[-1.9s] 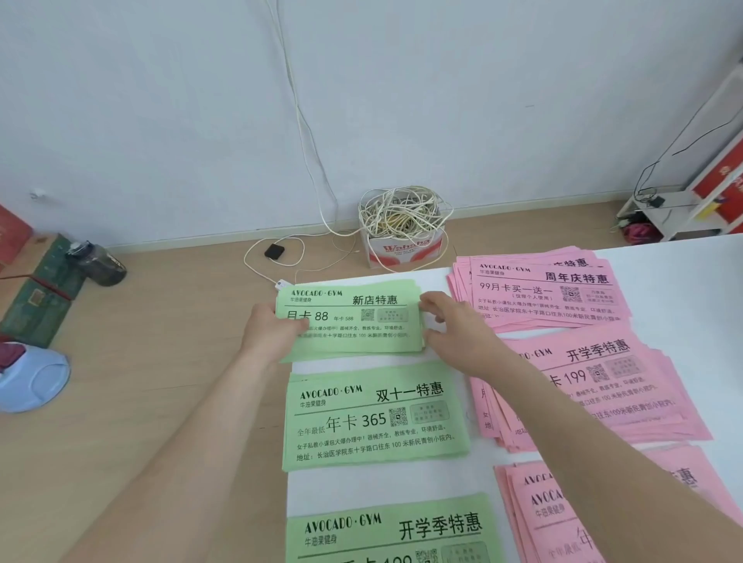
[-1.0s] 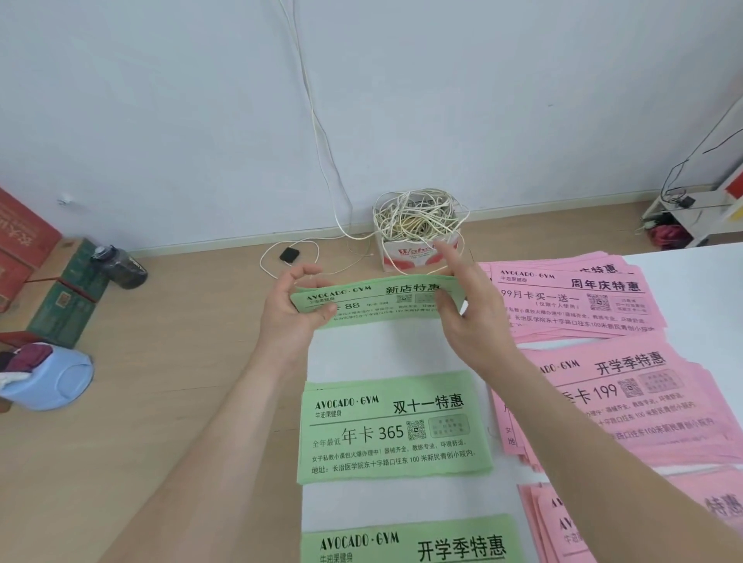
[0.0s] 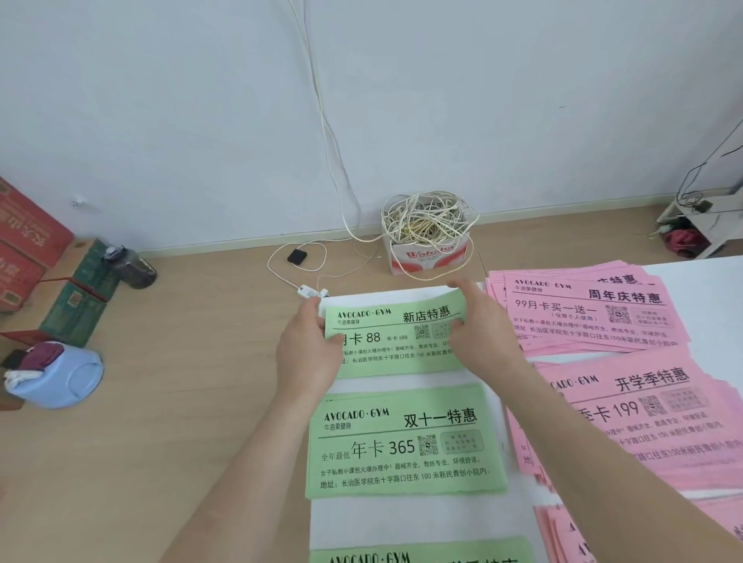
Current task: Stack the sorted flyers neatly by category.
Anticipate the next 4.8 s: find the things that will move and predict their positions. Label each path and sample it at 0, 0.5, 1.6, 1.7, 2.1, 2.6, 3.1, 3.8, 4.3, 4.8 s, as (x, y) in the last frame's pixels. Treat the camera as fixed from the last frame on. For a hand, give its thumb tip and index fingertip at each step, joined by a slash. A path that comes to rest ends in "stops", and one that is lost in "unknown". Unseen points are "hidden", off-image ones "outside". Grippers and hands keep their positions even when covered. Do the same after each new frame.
pink 99 anniversary flyer stack: (584, 310) (584, 310) (584, 310) (584, 310) (588, 305) (602, 302) (649, 264) (633, 279) (640, 277) (620, 284)
left hand: (338, 331)/(322, 295) (372, 365)/(339, 309) (461, 353)/(464, 336) (511, 346)/(503, 325) (563, 322)/(520, 298) (565, 313)/(526, 287) (591, 288)/(578, 257) (565, 296)/(598, 242) (572, 285)/(602, 262) (548, 295)/(576, 265)
right hand: (465, 320)/(447, 277) (456, 312)/(447, 270) (656, 374)/(658, 328) (701, 363)/(712, 322) (651, 306)/(662, 280) (672, 304)/(669, 277) (710, 279)/(702, 247) (702, 282)/(694, 243) (701, 268)/(708, 243) (700, 290)/(681, 248)

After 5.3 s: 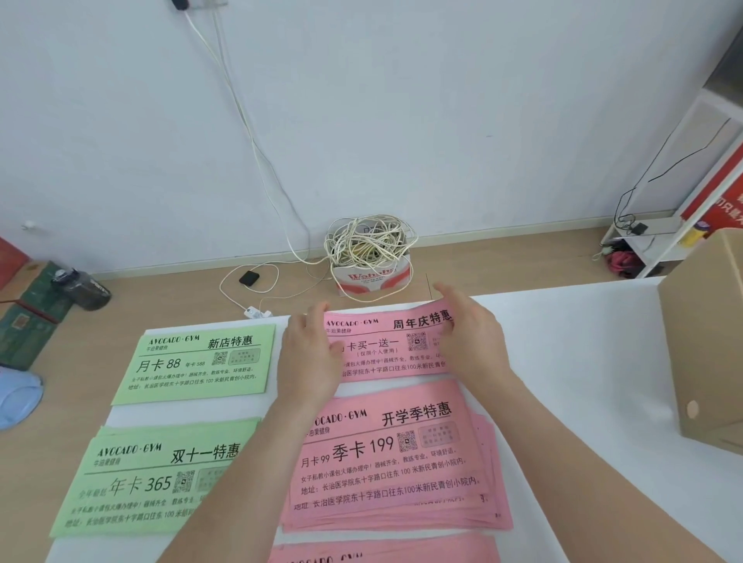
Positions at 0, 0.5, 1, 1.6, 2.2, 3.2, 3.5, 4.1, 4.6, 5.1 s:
pink 199 quarterly-card flyer stack: (389, 455) (389, 455) (389, 455) (388, 449) (419, 452) (445, 446) (457, 447) (413, 423) (415, 443) (412, 450)
left hand: (339, 342)/(328, 307) (369, 374)/(351, 320) (368, 377)/(352, 330) (354, 465)/(333, 421) (387, 476)/(334, 410) (416, 450)/(355, 387) (459, 441)/(437, 423) (354, 444)/(340, 406) (365, 453)/(339, 379) (339, 408)/(329, 400)
right hand: (456, 324)/(437, 277) (460, 317)/(455, 286) (460, 321)/(460, 322) (458, 445)/(478, 394) (471, 440)/(499, 423) (499, 442)/(492, 410) (494, 443)/(486, 406) (501, 440)/(516, 378) (505, 414)/(503, 401) (504, 414)/(509, 387)

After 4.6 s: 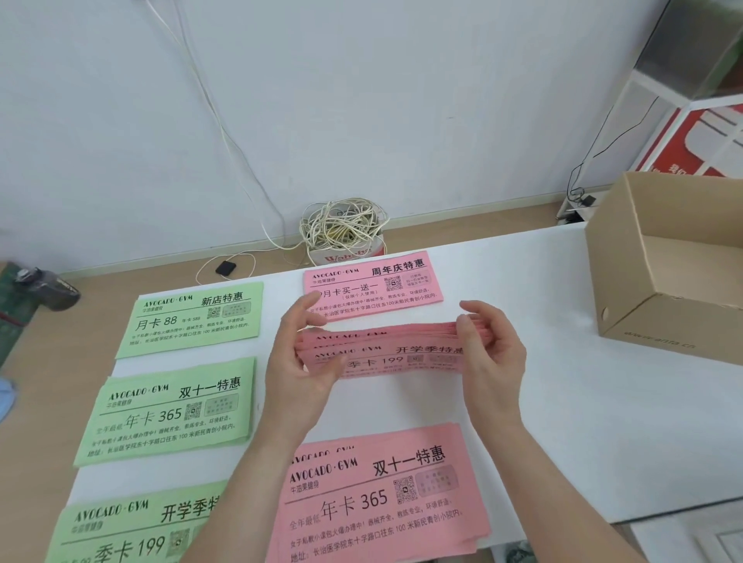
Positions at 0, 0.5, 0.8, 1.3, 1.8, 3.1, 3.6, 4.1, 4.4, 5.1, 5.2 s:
pink 199 quarterly-card flyer stack: (390, 349) (388, 353) (391, 359) (391, 340) (385, 357) (385, 382) stops
pink 365 annual-card flyer stack: (378, 497) (378, 497) (378, 497) (378, 497) (378, 497) (378, 497) (400, 515) (416, 481) (413, 449) (400, 446) (399, 452)
left hand: (350, 360)/(325, 295) (327, 321)/(318, 311) (317, 325)/(319, 320) (340, 355)/(326, 328) (325, 387)/(316, 354) (396, 508)/(368, 423) outside/(393, 495) (361, 518)/(293, 442) (348, 493)/(338, 489) (354, 498)/(337, 476) (341, 497)/(331, 476)
right hand: (458, 315)/(456, 306) (458, 317)/(460, 294) (456, 321)/(455, 308) (438, 341)/(456, 311) (455, 361)/(444, 313) (461, 383)/(472, 349) (478, 533)/(501, 489) (508, 504)/(508, 487) (504, 448)/(506, 436) (491, 463)/(481, 426) (489, 471)/(475, 429)

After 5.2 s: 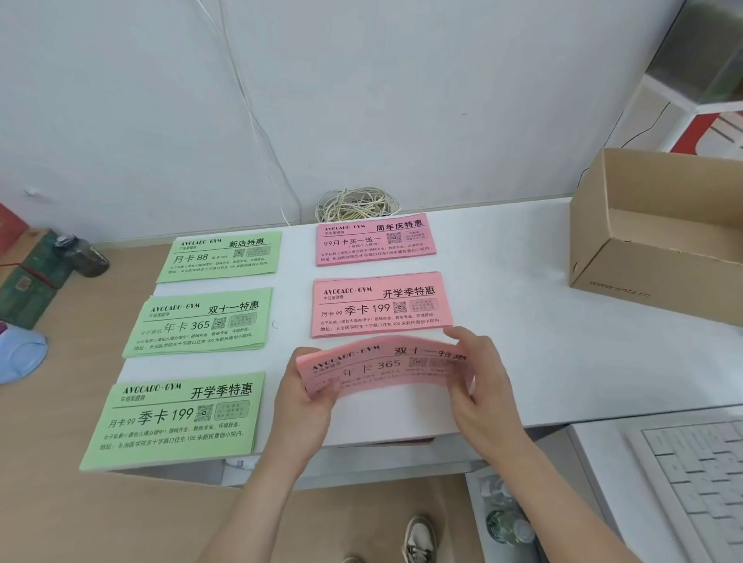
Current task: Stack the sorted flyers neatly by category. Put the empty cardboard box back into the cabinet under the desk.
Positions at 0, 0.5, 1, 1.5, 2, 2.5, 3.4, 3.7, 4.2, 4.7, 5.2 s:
pink 365 annual-card flyer stack: (387, 364) (386, 388) (385, 397) (384, 399) (385, 397) (389, 397) (397, 394) stops
open brown cardboard box: (672, 232) (672, 232) (672, 232) (672, 232) (672, 232) (672, 232) (628, 272) (570, 268) (592, 247) (546, 400) outside
left hand: (336, 385)/(329, 362) (331, 409)/(315, 358) (368, 446)/(356, 361) (373, 452)/(379, 356) (371, 447)/(369, 352) (368, 450)/(367, 349) (521, 276)/(561, 228) (522, 276)/(521, 257) (496, 250)/(508, 251) outside/(291, 516) outside
right hand: (456, 365)/(445, 324) (453, 380)/(446, 333) (451, 387)/(444, 358) (420, 455)/(395, 355) (424, 452)/(397, 354) (421, 399)/(434, 317) (582, 311)/(621, 321) (633, 341)/(648, 336) (690, 361)/(672, 327) outside outside

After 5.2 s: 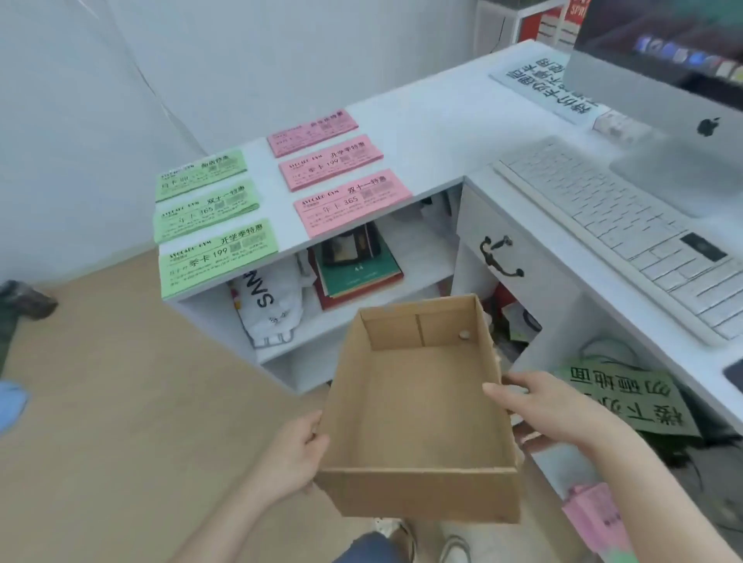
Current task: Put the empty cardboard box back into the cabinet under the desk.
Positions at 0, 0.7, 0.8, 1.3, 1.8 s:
open brown cardboard box: (420, 406) (341, 371) (334, 367) (327, 355) (318, 348)
left hand: (320, 438)/(346, 434) (312, 405)/(312, 401) (317, 409)/(313, 399) (320, 394)/(320, 381) (319, 382)/(308, 361)
right hand: (482, 383)/(489, 382) (389, 383)/(381, 380) (379, 385)/(376, 375) (358, 373)/(363, 358) (345, 358)/(351, 342)

